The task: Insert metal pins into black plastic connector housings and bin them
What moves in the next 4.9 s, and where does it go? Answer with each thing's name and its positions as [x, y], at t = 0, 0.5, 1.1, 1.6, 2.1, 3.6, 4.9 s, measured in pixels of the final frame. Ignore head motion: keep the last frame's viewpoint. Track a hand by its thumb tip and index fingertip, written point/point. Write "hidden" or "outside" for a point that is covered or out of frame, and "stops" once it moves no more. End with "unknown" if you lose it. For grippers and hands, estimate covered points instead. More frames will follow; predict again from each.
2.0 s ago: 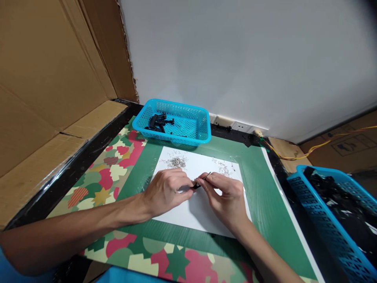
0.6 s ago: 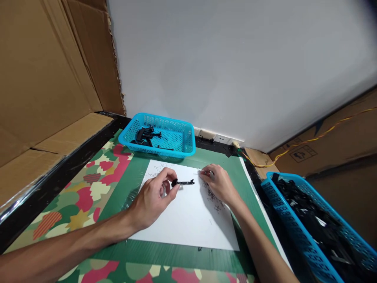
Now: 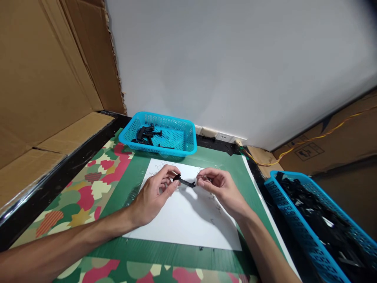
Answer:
black plastic connector housing: [184, 181] [182, 185] [166, 167] [163, 166] [160, 161] [170, 166] [179, 175]
thin metal needle tool: [201, 178] [199, 189] [207, 182] [187, 181] [186, 177] stops
left hand: [179, 180]/[180, 175] [173, 177]/[178, 175] [159, 161]/[162, 157] [156, 157]/[160, 155] [158, 159]/[160, 156] [172, 169]/[168, 174] [179, 183]/[178, 188]
right hand: [198, 182]/[198, 177] [196, 193]/[196, 193] [205, 183]/[202, 185] [187, 181]/[183, 182] [188, 178]/[185, 179] [182, 179]/[181, 181] [179, 183]/[182, 179]

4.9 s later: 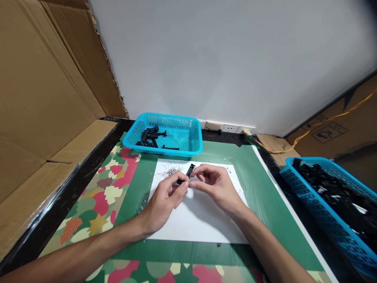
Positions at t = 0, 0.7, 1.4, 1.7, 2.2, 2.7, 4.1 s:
black plastic connector housing: [188, 174] [193, 179] [184, 170] [190, 175] [193, 185] stops
thin metal needle tool: [196, 175] [195, 177] [193, 179] [203, 171] [201, 178] [201, 178] [205, 166]
left hand: [188, 182]/[188, 187] [191, 188]/[190, 196] [186, 181]/[187, 187] [188, 180]/[190, 186] [190, 183]/[190, 191] [190, 185]/[190, 192] [190, 186]/[190, 194]
right hand: [188, 182]/[191, 177] [189, 188]/[198, 185] [188, 182]/[189, 184] [199, 171]/[199, 175] [199, 179]/[199, 184] [199, 180]/[199, 185] [205, 164]/[202, 171]

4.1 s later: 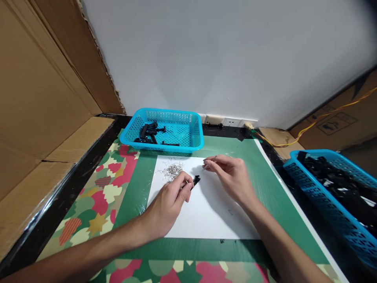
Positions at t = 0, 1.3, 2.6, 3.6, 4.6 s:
thin metal needle tool: [207, 162] [207, 166] [269, 164] [256, 160] hidden
left hand: [192, 183]/[191, 191] [188, 180]/[186, 192] [191, 183]/[191, 192] [188, 180]/[191, 188] [177, 173]/[186, 177]
right hand: [207, 160]/[204, 167] [202, 165]/[198, 175] [301, 181]/[262, 187] [241, 153]/[243, 178] [206, 187]/[201, 185]

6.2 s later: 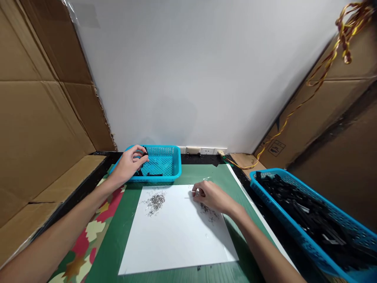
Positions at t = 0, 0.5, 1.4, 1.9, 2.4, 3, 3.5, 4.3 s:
black plastic connector housing: [143, 153] [173, 193] [174, 196] [171, 202] [170, 203] [176, 200] [178, 205] [178, 210]
thin metal needle tool: [203, 182] hidden hidden hidden hidden hidden [189, 218] hidden
left hand: [150, 154]/[147, 154] [173, 202]/[174, 205] [172, 207]/[175, 207] [173, 214]/[172, 195] [172, 215]/[172, 199] [168, 208]/[177, 200] [174, 217]/[174, 201] [171, 218]/[169, 224]
right hand: [197, 197]/[194, 197] [185, 205]/[188, 205] [178, 206]/[175, 206] [176, 214]/[170, 215] [175, 216]/[167, 216] [183, 209]/[173, 205] [190, 205]/[181, 207] [188, 199]/[186, 202]

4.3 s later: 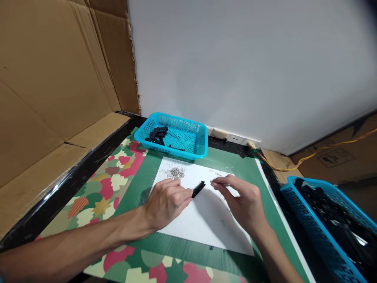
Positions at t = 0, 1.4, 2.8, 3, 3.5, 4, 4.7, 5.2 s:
black plastic connector housing: [198, 189] [193, 194] [210, 215] [207, 215] [202, 210] [196, 199] [196, 183] [193, 188]
thin metal needle tool: hidden hidden hidden [190, 163] [194, 169] [226, 168] [219, 172] [212, 170]
left hand: [190, 194]/[187, 199] [188, 196]/[186, 202] [200, 218]/[204, 215] [197, 218]/[201, 215] [195, 213]/[199, 210] [194, 203]/[203, 199] [190, 191]/[194, 190] [190, 193]/[193, 192]
right hand: [216, 183]/[212, 186] [197, 186]/[198, 194] [199, 166]/[202, 176] [189, 168]/[187, 168] [192, 174]/[190, 177] [221, 166]/[220, 169] [213, 175]/[213, 177] [211, 172]/[207, 173]

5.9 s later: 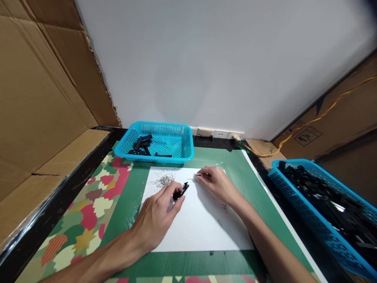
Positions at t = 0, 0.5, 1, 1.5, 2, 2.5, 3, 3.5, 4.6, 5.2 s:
thin metal needle tool: [201, 175] [195, 178] [190, 186] [193, 178] [193, 181] [193, 181] [193, 183] stops
left hand: [181, 195]/[181, 195] [180, 196]/[184, 195] [181, 194]/[183, 198] [179, 187]/[178, 191] [183, 194]/[181, 197] [182, 193]/[181, 197] [183, 197]/[183, 201] [182, 194]/[181, 197] [181, 190]/[179, 196] [181, 191]/[180, 196]
right hand: [198, 176]/[194, 178] [190, 185]/[189, 186] [181, 193]/[184, 194] [186, 180]/[189, 184] [190, 185]/[190, 189] [191, 184]/[190, 188] [192, 187]/[193, 192] [190, 187]/[192, 193] [194, 186]/[191, 188] [195, 187]/[191, 188]

